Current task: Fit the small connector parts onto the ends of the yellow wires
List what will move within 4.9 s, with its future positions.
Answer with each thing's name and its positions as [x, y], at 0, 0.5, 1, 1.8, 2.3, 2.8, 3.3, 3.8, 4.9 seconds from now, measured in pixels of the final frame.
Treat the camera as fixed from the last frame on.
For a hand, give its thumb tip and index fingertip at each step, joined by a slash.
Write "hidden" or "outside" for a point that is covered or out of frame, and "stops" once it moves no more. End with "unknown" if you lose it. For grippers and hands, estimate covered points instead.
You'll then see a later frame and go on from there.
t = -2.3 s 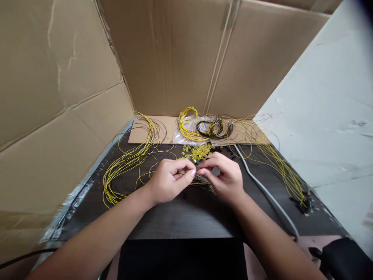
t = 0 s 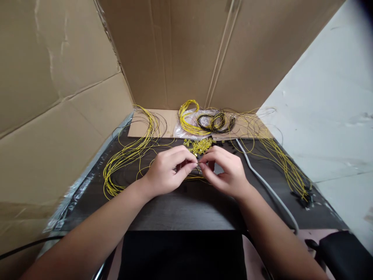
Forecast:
small yellow connector part with metal pins: hidden hidden hidden hidden hidden hidden [205, 157] [193, 160] hidden
left hand: [196, 165]/[196, 165] [196, 162]/[196, 164] [193, 163]/[196, 164] [192, 164]/[195, 164] [194, 166]/[195, 167] [194, 166]/[195, 166] [191, 163]/[191, 161] [189, 163]/[189, 160] [189, 160]/[188, 159]
right hand: [202, 167]/[200, 166] [200, 166]/[201, 166] [200, 165]/[200, 166] [199, 165]/[200, 166] [201, 168]/[201, 169] [201, 169]/[201, 169] [207, 163]/[203, 158] [201, 173]/[194, 159] [199, 170]/[190, 158]

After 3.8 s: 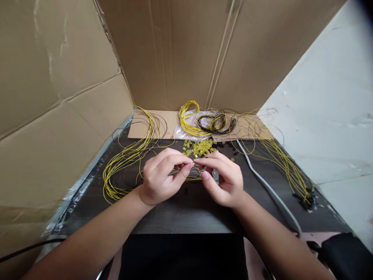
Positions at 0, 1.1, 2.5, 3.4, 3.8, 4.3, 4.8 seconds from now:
small yellow connector part with metal pins: [194, 162] hidden [202, 168] hidden hidden hidden hidden
left hand: [190, 165]/[191, 162] [190, 162]/[189, 161] [200, 167]/[200, 170] [194, 169]/[197, 167] [193, 170]/[196, 167] [196, 166]/[196, 168] [197, 168]/[196, 170]
right hand: [202, 175]/[196, 162] [200, 172]/[191, 160] [204, 170]/[204, 170] [202, 169]/[200, 167] stops

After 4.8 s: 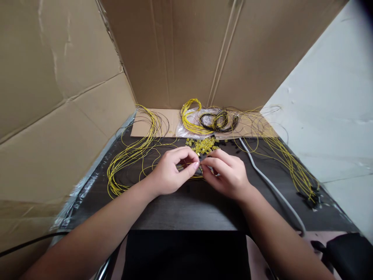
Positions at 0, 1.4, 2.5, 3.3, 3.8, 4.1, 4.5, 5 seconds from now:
small yellow connector part with metal pins: hidden hidden [203, 156] [209, 154] [212, 153] [208, 154] [204, 158] [202, 157]
left hand: [199, 165]/[198, 167] [196, 164]/[203, 161] [199, 158]/[200, 156] [203, 160]/[202, 161] [198, 156]/[201, 158] [197, 153]/[200, 155] [202, 159]/[204, 165] [204, 165]/[204, 155]
right hand: [205, 166]/[202, 165] [205, 171]/[197, 146] [203, 164]/[204, 153] [203, 165]/[203, 160] [214, 154]/[214, 153] [214, 150]/[215, 152] [207, 158]/[207, 158] [206, 160]/[205, 159]

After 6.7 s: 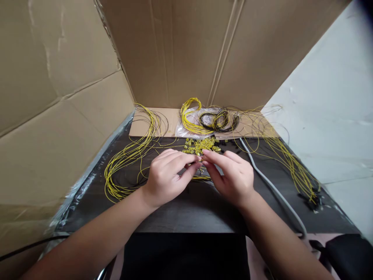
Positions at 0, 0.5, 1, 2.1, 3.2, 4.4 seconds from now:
right hand: [207, 164]/[204, 152] [207, 167]/[206, 154] [205, 167]/[199, 156] [204, 163]/[204, 164] [204, 163]/[203, 165] [205, 166]/[206, 167]

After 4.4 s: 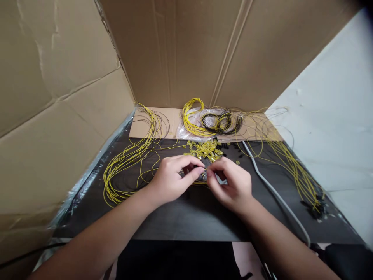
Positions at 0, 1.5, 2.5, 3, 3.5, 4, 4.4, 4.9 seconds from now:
left hand: [202, 170]/[204, 169] [202, 172]/[204, 171] [200, 172]/[204, 168] [198, 172]/[203, 170] [197, 172]/[203, 169] [197, 173]/[205, 168] [198, 178]/[205, 174] [198, 174]/[204, 172]
right hand: [209, 174]/[209, 175] [209, 173]/[209, 177] [209, 171]/[207, 171] [207, 172]/[207, 172] [207, 173]/[207, 173] [207, 175]/[207, 172] [208, 177]/[211, 183] [207, 178]/[207, 177]

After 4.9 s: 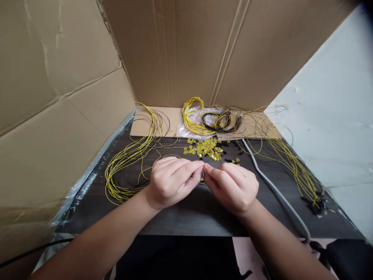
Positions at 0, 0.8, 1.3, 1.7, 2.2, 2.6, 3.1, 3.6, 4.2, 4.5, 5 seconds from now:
small black connector housing: hidden [196, 166] [204, 165] [203, 168] [203, 167] [203, 166] [203, 167] [202, 167] [199, 160] [200, 160] [203, 167]
small yellow connector part with metal pins: hidden [209, 165] [208, 165] [207, 166] [215, 161] [213, 164] [212, 165] [210, 165] [211, 167] [211, 169] [208, 176]
left hand: [197, 169]/[203, 166] [202, 171]/[203, 159] [202, 171]/[202, 164] [205, 174]/[206, 165] [202, 174]/[204, 165] [202, 175]/[204, 166] [202, 174]/[204, 166] [201, 173]/[208, 167] [198, 165]/[202, 156] [199, 165]/[201, 155] [202, 166]/[203, 163]
right hand: [206, 173]/[206, 172] [213, 167]/[210, 165] [210, 166]/[209, 167] [209, 170]/[208, 169] [216, 168]/[216, 164] [216, 168]/[215, 167] [216, 169]/[215, 169] [215, 170]/[213, 169] [213, 172]/[214, 174] [210, 175]/[214, 177] [210, 180]/[214, 183]

